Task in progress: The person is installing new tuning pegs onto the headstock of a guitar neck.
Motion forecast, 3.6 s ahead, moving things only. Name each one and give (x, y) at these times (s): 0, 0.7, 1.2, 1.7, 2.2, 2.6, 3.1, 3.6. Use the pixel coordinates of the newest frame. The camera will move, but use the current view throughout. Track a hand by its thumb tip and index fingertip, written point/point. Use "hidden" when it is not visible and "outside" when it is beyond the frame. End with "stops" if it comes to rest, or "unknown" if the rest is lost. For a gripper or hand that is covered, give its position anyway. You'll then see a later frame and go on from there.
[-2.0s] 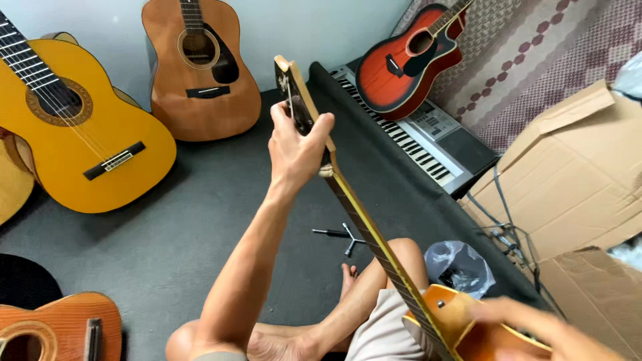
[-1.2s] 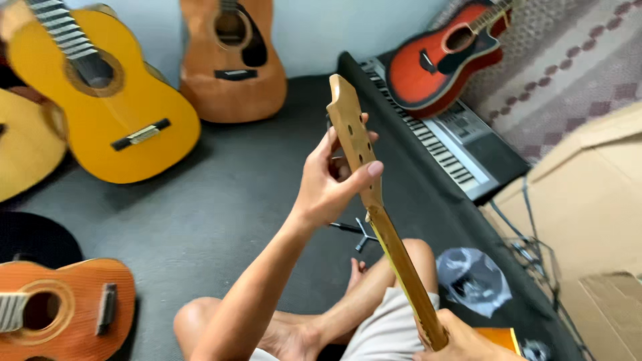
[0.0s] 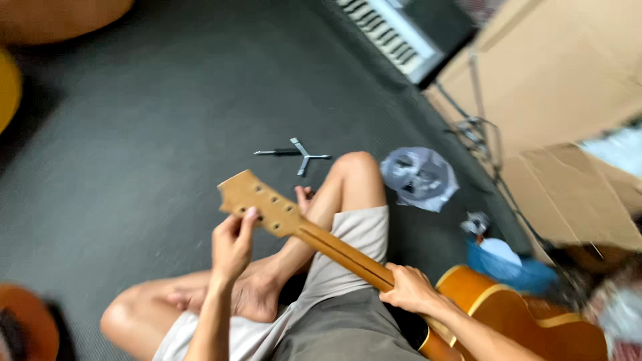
clear plastic bag of tuner parts: (419, 178) (419, 178) (419, 178) (414, 160) (370, 126) (368, 124) (366, 129) (355, 126)
left hand: (252, 211)/(256, 224) (272, 198)/(271, 217) (243, 222)/(256, 228) (216, 235)/(230, 238) (229, 225)/(234, 230) (241, 202)/(239, 204) (228, 132)/(227, 132) (349, 129)/(349, 128)
right hand: (381, 296)/(386, 282) (377, 296)/(380, 289) (422, 201)/(458, 170) (437, 134)/(431, 143) (396, 104)/(392, 109) (393, 114)/(404, 106) (342, 143)/(346, 115) (368, 131)/(358, 123)

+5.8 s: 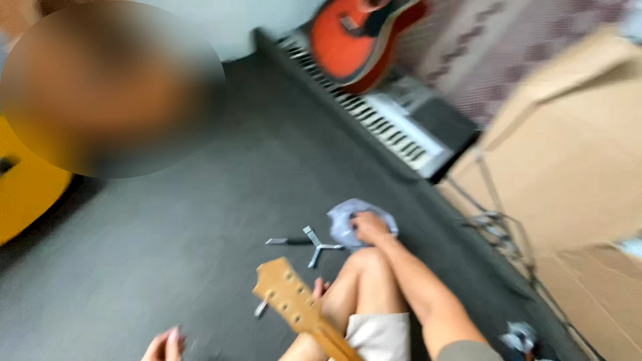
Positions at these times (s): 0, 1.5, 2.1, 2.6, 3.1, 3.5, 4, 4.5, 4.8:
black tuning peg: hidden hidden (369, 231) (379, 218) (381, 235) (362, 261) (309, 333) (310, 336) (308, 345)
left hand: (179, 325)/(184, 326) (178, 336)/(183, 340) (174, 335)/(181, 340) (174, 328)/(179, 329) (170, 334)/(175, 333) (176, 345)/(181, 337) (301, 353)/(299, 341) (289, 349)/(284, 336) (293, 353)/(291, 337)
right hand: (359, 231)/(352, 230) (365, 233)/(366, 227) (365, 236)/(367, 230) (375, 218)/(376, 212) (376, 247)/(385, 229) (360, 270)/(367, 255) (316, 332)/(316, 325) (316, 332)/(312, 326) (316, 340)/(306, 333)

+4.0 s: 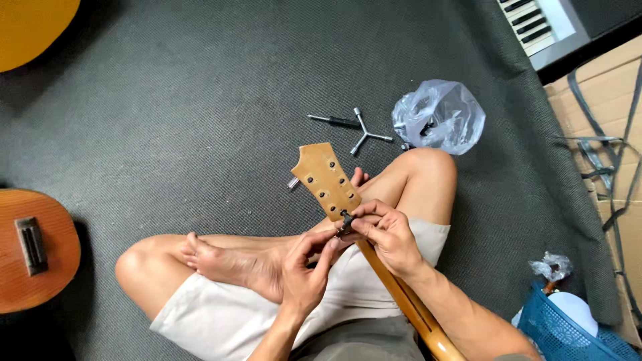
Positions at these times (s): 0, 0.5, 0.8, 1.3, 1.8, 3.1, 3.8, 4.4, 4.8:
silver Y-shaped socket wrench: (366, 133) (366, 133) (366, 133) (366, 133) (366, 133) (366, 133) (362, 131) (394, 128) (346, 251)
black tuning peg: (345, 225) (345, 227) (344, 238) (330, 244) (318, 252) (300, 252) (265, 243) (248, 248) (266, 251)
left hand: (335, 243)/(334, 231) (323, 236)/(319, 223) (328, 242)/(328, 227) (320, 244)/(320, 236) (301, 253)/(302, 248) (287, 264)/(291, 234) (262, 247)/(269, 235) (247, 256)/(246, 235) (261, 261)/(260, 238)
right hand: (353, 225)/(353, 218) (353, 225)/(349, 218) (352, 233)/(343, 224) (335, 248)/(328, 235) (323, 252)/(319, 240) (305, 252)/(304, 236) (361, 130)/(371, 123) (375, 130)/(379, 130) (321, 258)/(314, 250)

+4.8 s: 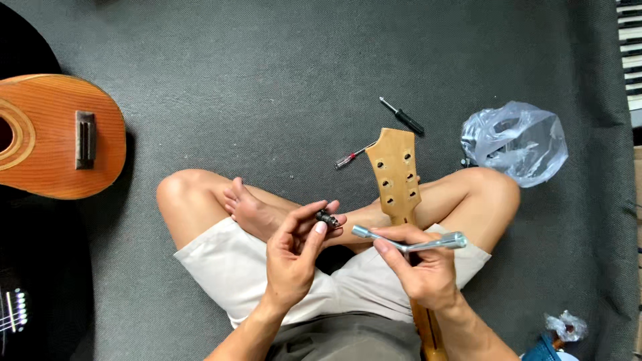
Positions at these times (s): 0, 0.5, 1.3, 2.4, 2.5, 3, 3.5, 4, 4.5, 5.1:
silver Y-shaped socket wrench: (413, 246) (396, 237) (395, 234) (465, 183) (455, 141) (418, 149) stops
black tuning peg: (327, 219) (334, 231) (340, 233) (331, 219) (332, 217) (330, 219) (344, 224) (342, 226) (341, 227) (296, 204)
left hand: (321, 226)/(324, 204) (334, 238)/(331, 222) (330, 240)/(332, 214) (324, 212)/(344, 208) (324, 211)/(345, 205) (323, 207)/(340, 203) (338, 219)/(352, 211) (337, 222)/(348, 214) (337, 224)/(348, 216) (291, 203)/(301, 192)
right hand: (380, 243)/(374, 233) (379, 236)/(370, 236) (377, 237)/(366, 236) (450, 170)/(448, 163) (441, 152)/(442, 145) (433, 136)/(434, 133) (359, 225)/(356, 220) (350, 234)/(348, 224) (349, 231)/(346, 217) (323, 201)/(324, 193)

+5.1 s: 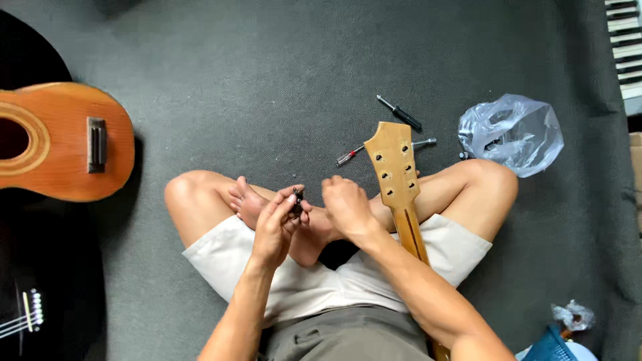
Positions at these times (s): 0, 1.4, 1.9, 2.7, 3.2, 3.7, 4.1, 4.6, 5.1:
unstrung acoustic guitar with bare headstock: (414, 246) (414, 246) (434, 275) (426, 278) (419, 276) (419, 276) (419, 275) (422, 276) (425, 281)
black tuning peg: (298, 202) (386, 196) (383, 194) (378, 193) (381, 194) stops
left hand: (292, 197)/(302, 188) (381, 202)/(382, 202) (375, 196)/(375, 198) (385, 197)/(379, 189) (385, 196)/(379, 185) (300, 167)/(295, 165) (298, 173)/(299, 169) (269, 128)/(269, 133) (284, 145)/(272, 126)
right hand: (324, 196)/(324, 188) (397, 197)/(398, 191) (392, 192)/(415, 167) (387, 194)/(390, 181) (533, 136)/(533, 128) (504, 130)/(505, 130) (414, 157)/(412, 150) (404, 152)/(402, 154) (416, 148)/(409, 160)

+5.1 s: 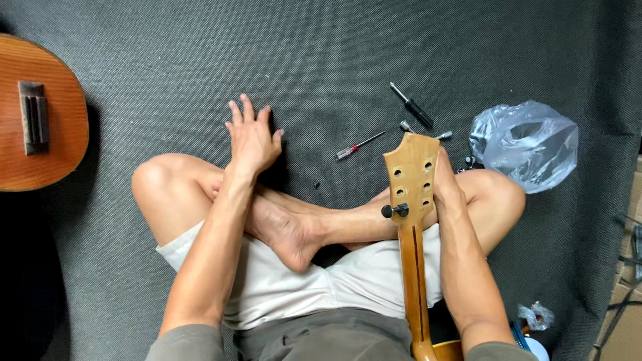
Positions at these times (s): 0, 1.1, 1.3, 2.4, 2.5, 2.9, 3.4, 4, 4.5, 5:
unstrung acoustic guitar with bare headstock: (414, 283) (450, 282) (449, 288) (430, 288) stops
clear plastic bag of tuner parts: (524, 144) (524, 144) (524, 144) (524, 127) (519, 115) (499, 132) (513, 138) (497, 134) (491, 130) (484, 127)
black tuning peg: (397, 210) (454, 209) (451, 213) (378, 208) stops
left hand: (280, 133)/(267, 108) (275, 165)/(261, 93) (275, 166)/(260, 92) (310, 115)/(286, 76) (379, 81)/(359, 49) (495, 92)/(480, 83) (552, 112)/(546, 102) (478, 149)/(493, 135) (472, 162)/(486, 139) (485, 171)/(502, 148)
right hand: (425, 146)/(415, 158) (498, 151)/(487, 144) (500, 154)/(488, 144) (519, 122)/(521, 100) (506, 109)/(515, 81) (483, 122)/(475, 114) (500, 131)/(496, 124) (510, 141)/(506, 135) (492, 128)/(494, 131) (498, 130)/(492, 133)

